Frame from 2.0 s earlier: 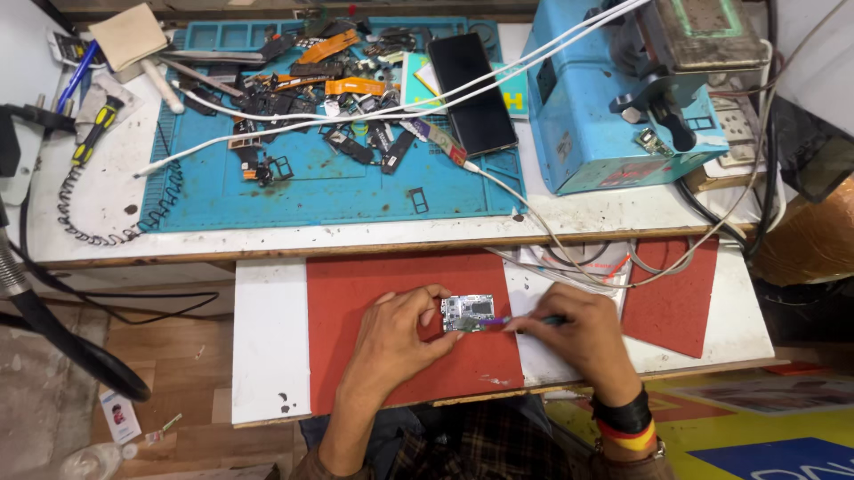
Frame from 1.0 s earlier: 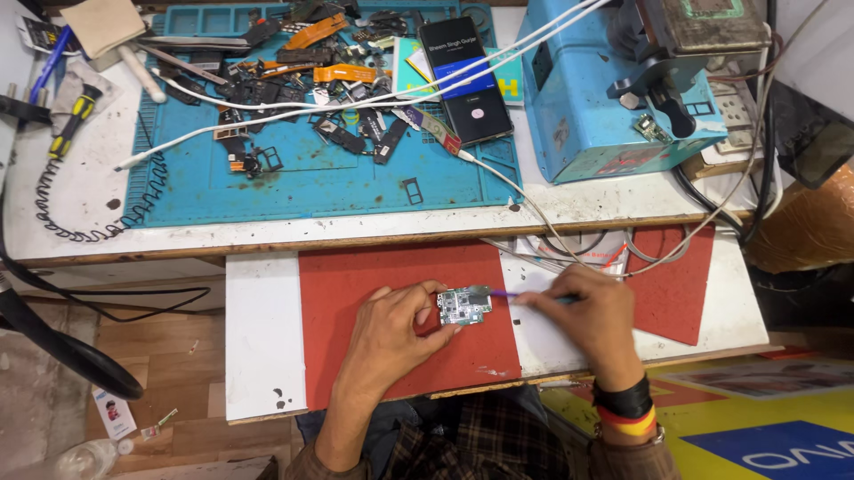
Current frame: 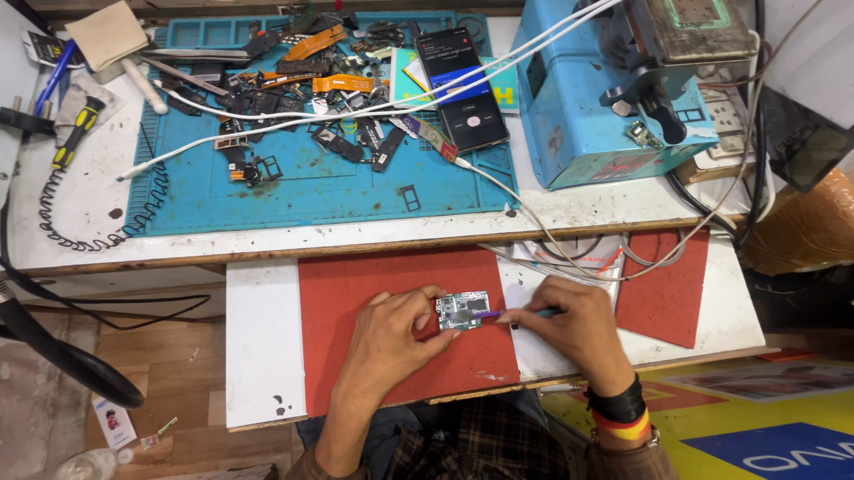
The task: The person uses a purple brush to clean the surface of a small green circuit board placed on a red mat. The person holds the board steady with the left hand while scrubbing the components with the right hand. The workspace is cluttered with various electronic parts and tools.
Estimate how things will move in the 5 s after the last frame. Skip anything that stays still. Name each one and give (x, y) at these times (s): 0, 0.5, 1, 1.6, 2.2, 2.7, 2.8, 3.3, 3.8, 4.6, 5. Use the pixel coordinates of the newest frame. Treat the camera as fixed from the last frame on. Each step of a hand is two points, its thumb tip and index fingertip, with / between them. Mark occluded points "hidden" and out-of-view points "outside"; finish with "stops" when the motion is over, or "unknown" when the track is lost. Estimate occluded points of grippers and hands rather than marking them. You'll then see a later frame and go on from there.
purple-handled brush: (506, 313) (520, 301) (519, 299) (505, 312) (510, 310) (503, 316) (520, 298) (517, 303) (511, 306) (514, 306) (504, 318)
right hand: (509, 318)/(535, 312) (519, 304)/(545, 302) (523, 300)/(549, 301) (509, 320)/(535, 312) (510, 316)/(538, 312) (507, 323)/(526, 316) (523, 303)/(541, 299) (520, 308)/(535, 302) (512, 312)/(531, 305) (514, 309)/(536, 306) (505, 326)/(524, 318)

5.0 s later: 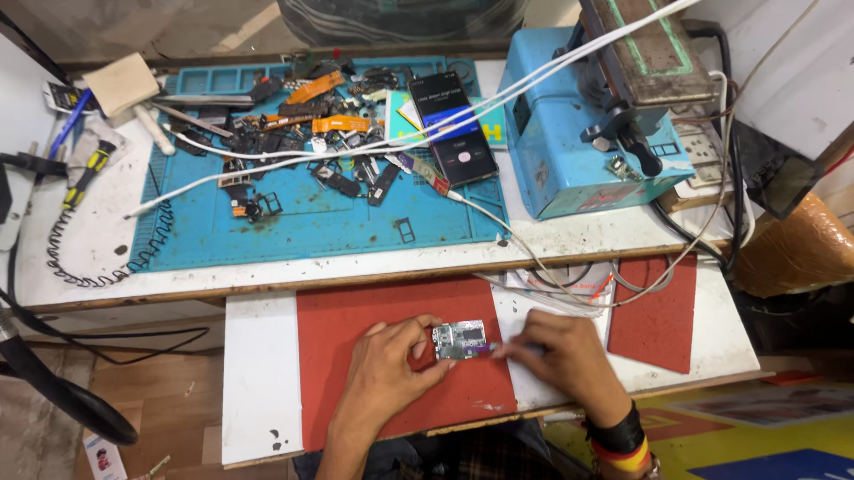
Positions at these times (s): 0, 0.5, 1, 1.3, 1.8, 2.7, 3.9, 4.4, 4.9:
purple-handled brush: (500, 348) (509, 335) (509, 332) (508, 335) (495, 346) (502, 337) (499, 344) (492, 348) (507, 343)
right hand: (501, 355)/(520, 348) (512, 342)/(526, 338) (510, 338)/(524, 334) (508, 341)/(522, 335) (497, 357)/(508, 349) (504, 346)/(516, 340) (497, 352)/(523, 347) (502, 355)/(525, 349) (510, 349)/(527, 341)

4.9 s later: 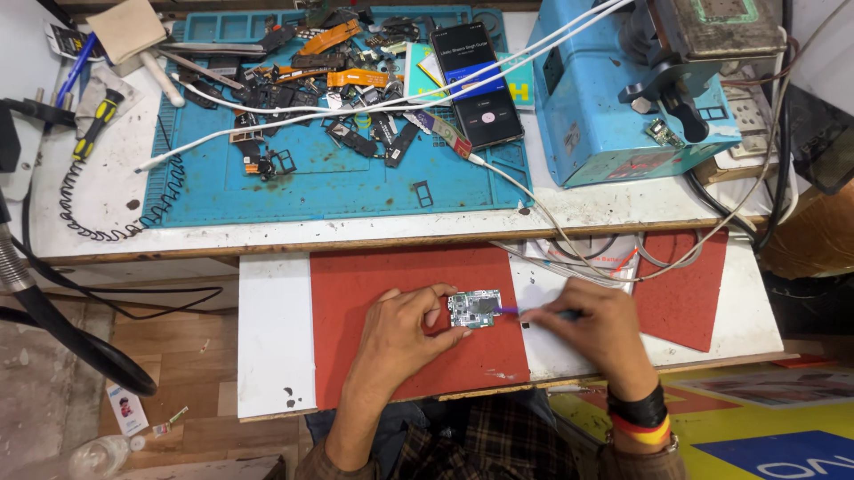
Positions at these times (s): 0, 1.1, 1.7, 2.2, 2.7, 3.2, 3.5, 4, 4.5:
purple-handled brush: (526, 312) (510, 318) (523, 307) (514, 317) (508, 318) (518, 315) (529, 300) (525, 313) (510, 320)
left hand: (466, 335)/(452, 299) (466, 330)/(434, 315) (464, 332)/(450, 295) (467, 332)/(448, 304) (464, 333)/(449, 295) (464, 334)/(442, 310) (463, 333)/(448, 295) stops

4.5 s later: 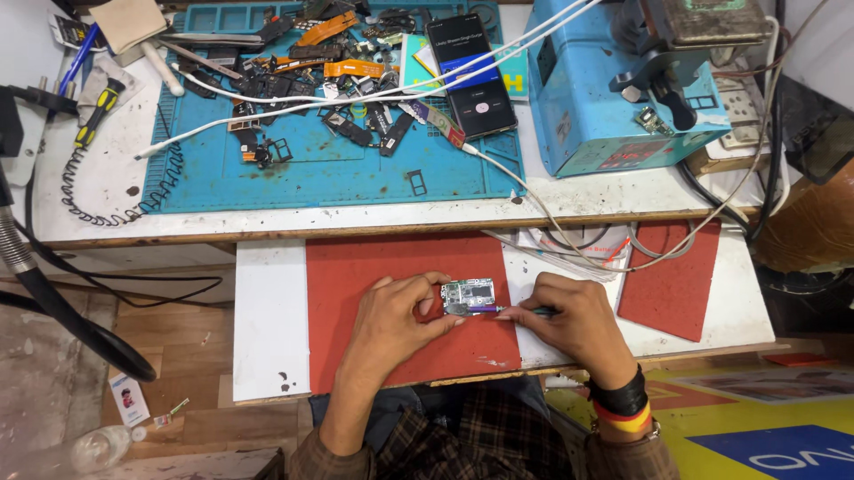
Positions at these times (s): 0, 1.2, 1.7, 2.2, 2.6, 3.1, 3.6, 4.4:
purple-handled brush: (502, 309) (515, 304) (504, 307) (515, 296) (519, 295) (507, 299) (520, 294) (503, 303)
left hand: (457, 322)/(445, 283) (452, 326)/(443, 287) (453, 325)/(446, 284) (452, 326)/(432, 296) (375, 106)/(418, 52) (487, 35)/(505, 36) (479, 36)/(492, 36) (450, 329)/(446, 269)
right hand: (508, 316)/(531, 311) (514, 310)/(538, 305) (511, 316)/(531, 310) (518, 300)/(541, 297) (522, 300)/(545, 295) (514, 307)/(540, 302) (525, 300)/(549, 295) (511, 308)/(534, 304)

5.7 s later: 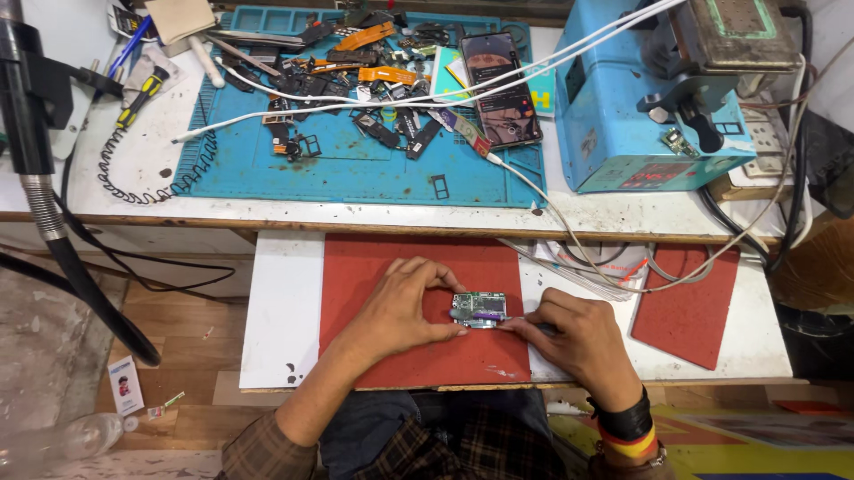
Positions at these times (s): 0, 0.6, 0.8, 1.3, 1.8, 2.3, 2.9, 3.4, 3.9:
purple-handled brush: (504, 317) (528, 314) (534, 309) (519, 327) (508, 326) (525, 308) (520, 324) (538, 315) (542, 307)
left hand: (460, 335)/(452, 288) (458, 337)/(450, 291) (457, 336)/(450, 292) (458, 338)/(449, 293) (457, 337)/(451, 292) (457, 339)/(451, 288) (456, 337)/(450, 289) (456, 333)/(446, 291) (453, 335)/(432, 292)
right hand: (511, 328)/(535, 326) (530, 322)/(553, 320) (538, 313)/(561, 315) (527, 332)/(546, 327) (514, 336)/(538, 333) (526, 315)/(547, 315) (522, 331)/(538, 328) (539, 320)/(560, 320) (545, 312)/(569, 314)

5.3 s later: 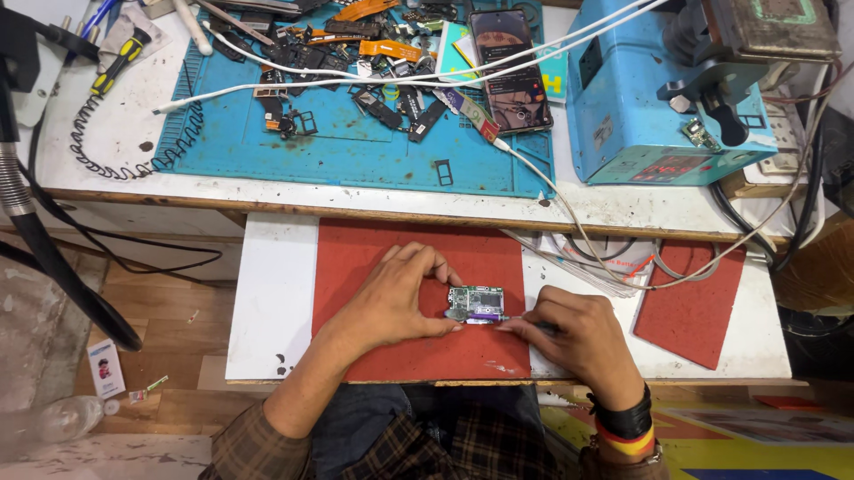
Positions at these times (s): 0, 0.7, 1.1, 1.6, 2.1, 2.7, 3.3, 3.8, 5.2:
purple-handled brush: (502, 317) (501, 315) (503, 318) (508, 315) (525, 304) (501, 316) (527, 311) (511, 315) (512, 314)
right hand: (508, 329)/(529, 324) (505, 327)/(529, 324) (507, 333)/(532, 328) (513, 323)/(537, 321) (529, 309)/(554, 310) (507, 328)/(535, 325) (524, 319)/(552, 320) (512, 327)/(542, 326) (514, 324)/(540, 323)

